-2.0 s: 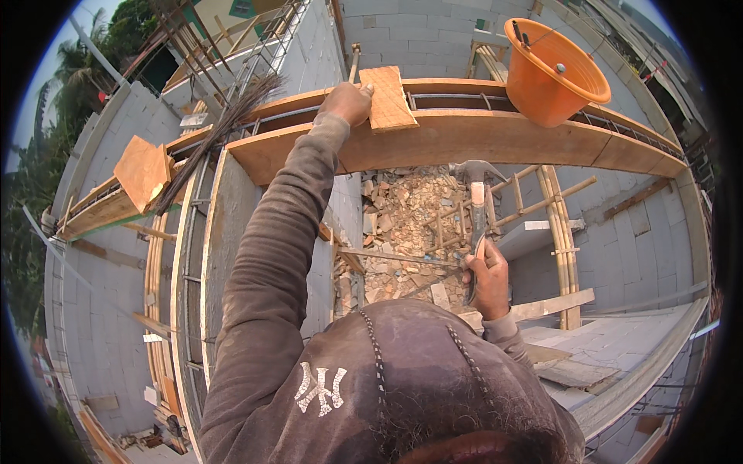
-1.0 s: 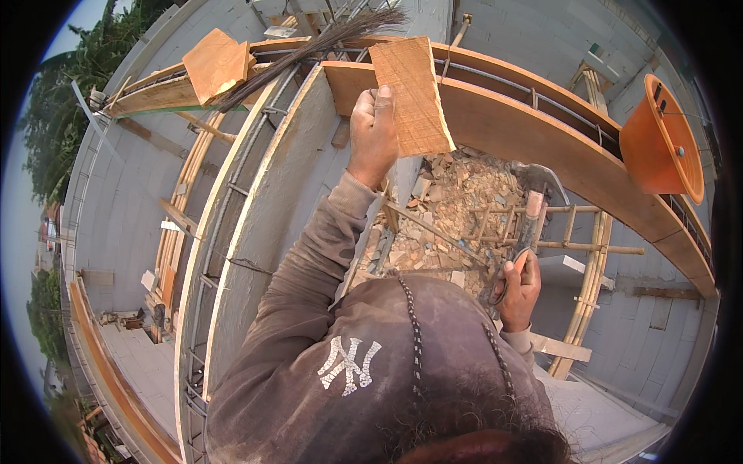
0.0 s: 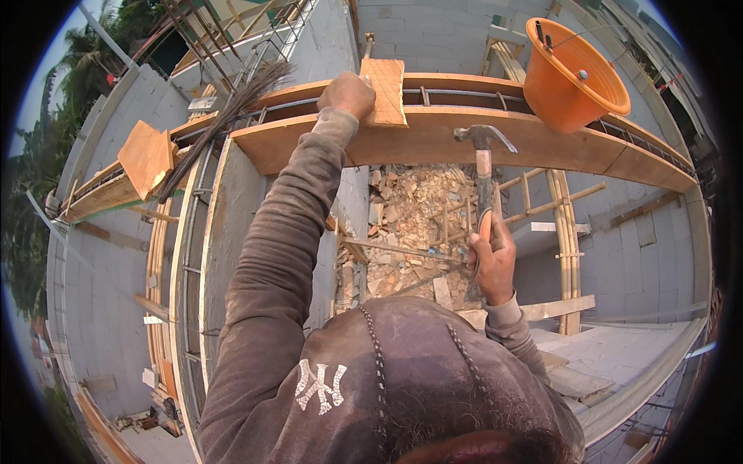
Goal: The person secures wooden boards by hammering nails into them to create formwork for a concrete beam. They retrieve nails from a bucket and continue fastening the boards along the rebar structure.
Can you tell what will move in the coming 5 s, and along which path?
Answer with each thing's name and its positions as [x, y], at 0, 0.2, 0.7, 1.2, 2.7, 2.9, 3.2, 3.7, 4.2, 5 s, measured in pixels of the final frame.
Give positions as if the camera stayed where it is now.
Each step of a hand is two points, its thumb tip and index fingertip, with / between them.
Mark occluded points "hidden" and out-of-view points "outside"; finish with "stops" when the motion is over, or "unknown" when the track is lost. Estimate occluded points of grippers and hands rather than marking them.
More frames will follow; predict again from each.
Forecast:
rectangular plywood piece: [384, 93] [386, 90] [376, 79] [373, 83] [381, 92] [382, 96] [386, 97] [385, 98] [389, 98] [391, 99]
claw hammer: [484, 190] [488, 205] [485, 220] [483, 223] [485, 223] [487, 226] [496, 215] [499, 219] [514, 184] [453, 83]
left hand: [370, 79]/[353, 89] [408, 94]/[364, 94] [382, 59]/[381, 84] [382, 65]/[377, 88] [378, 88]/[366, 100] [367, 87]/[348, 88] [383, 54]/[389, 58] [381, 76]/[377, 74] [387, 57]/[385, 60] [386, 61]/[384, 60]
right hand: [475, 236]/[479, 213] [475, 247]/[479, 226] [471, 259]/[473, 242] [470, 261]/[474, 242] [472, 260]/[473, 245] [474, 264]/[476, 246] [482, 256]/[486, 236] [485, 261]/[488, 241] [507, 231]/[508, 209] [480, 128]/[479, 112]

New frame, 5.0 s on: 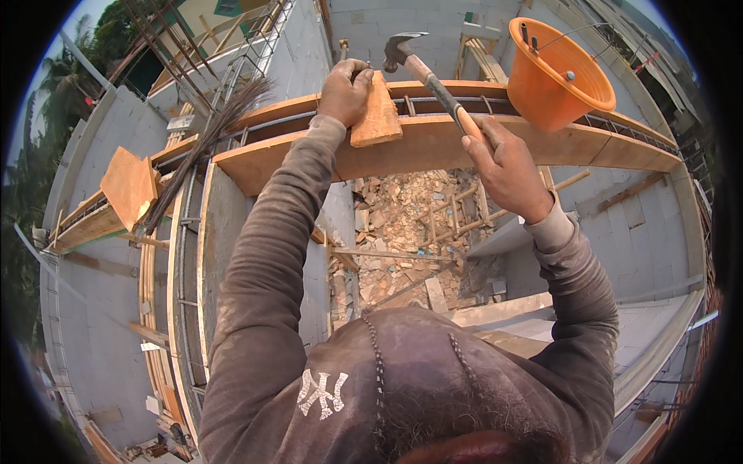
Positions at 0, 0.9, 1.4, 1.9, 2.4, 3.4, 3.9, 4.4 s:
rectangular plywood piece: [375, 110] [374, 112] [371, 112] [364, 111] [351, 84] [361, 93] stops
claw hammer: [441, 93] [419, 62] [428, 50] [456, 72] [453, 71] [446, 71] [424, 46] [417, 67]
left hand: [368, 71]/[365, 70] [367, 74]/[363, 74] [368, 77]/[363, 77] [377, 95]/[339, 80] [353, 97]/[344, 94] [381, 115]/[350, 90] [392, 116]/[356, 89] [393, 116]/[359, 90]
right hand: [471, 138]/[468, 121] [450, 90]/[450, 80] [450, 97]/[452, 85] [473, 112]/[480, 105] [483, 103]/[478, 101] [469, 103]/[473, 101] [455, 85]/[459, 85] [449, 90]/[458, 93]

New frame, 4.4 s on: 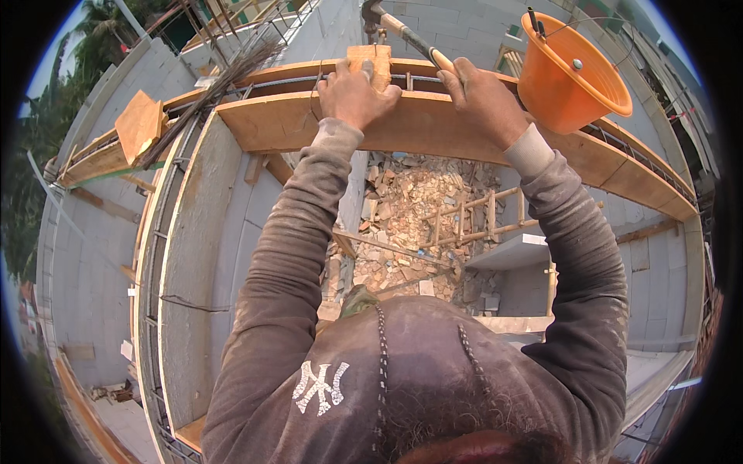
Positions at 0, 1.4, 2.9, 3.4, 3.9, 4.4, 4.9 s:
rectangular plywood piece: [369, 67] [349, 41] [372, 54] [374, 59] [374, 61] [379, 67] [380, 67]
claw hammer: [418, 43] hidden [423, 28] [426, 36] [431, 18] [429, 58] [427, 59]
left hand: [394, 91]/[366, 64] [351, 61]/[337, 44] [396, 80]/[367, 54] [396, 85]/[373, 60] [398, 91]/[371, 75] [405, 97]/[379, 73] [409, 99]/[385, 69]
right hand: [448, 68]/[459, 75] [479, 77]/[478, 76] [447, 57]/[458, 63] [448, 64]/[461, 71] [447, 61]/[462, 69] [448, 77]/[464, 87] [442, 93]/[461, 103]

